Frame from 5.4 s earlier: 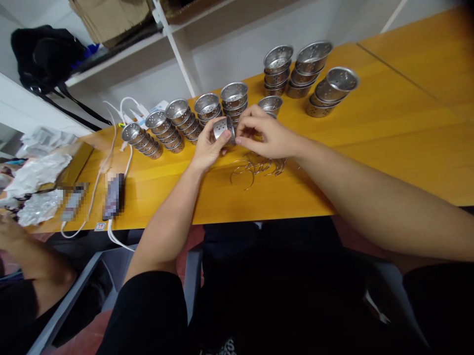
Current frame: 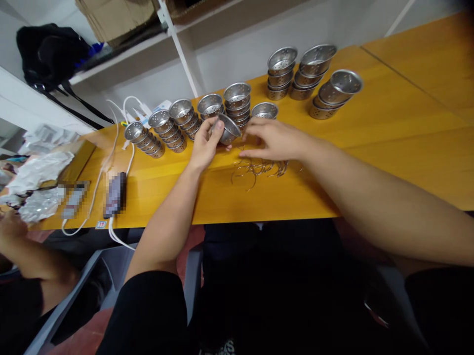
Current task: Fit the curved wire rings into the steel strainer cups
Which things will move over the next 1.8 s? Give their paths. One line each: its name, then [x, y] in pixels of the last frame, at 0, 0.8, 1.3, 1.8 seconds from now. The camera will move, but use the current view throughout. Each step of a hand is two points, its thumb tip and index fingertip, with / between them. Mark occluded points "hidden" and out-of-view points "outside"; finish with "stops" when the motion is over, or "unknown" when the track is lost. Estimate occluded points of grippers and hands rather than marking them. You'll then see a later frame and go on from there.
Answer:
steel strainer cup: [227, 130] [267, 101] stops
left hand: [218, 121]/[224, 122] [238, 134]/[239, 128] [242, 137]/[241, 133] [241, 137]/[241, 134]
right hand: [237, 156]/[238, 145] [252, 116]/[258, 121] [251, 124]/[256, 119] [313, 107]/[338, 75]

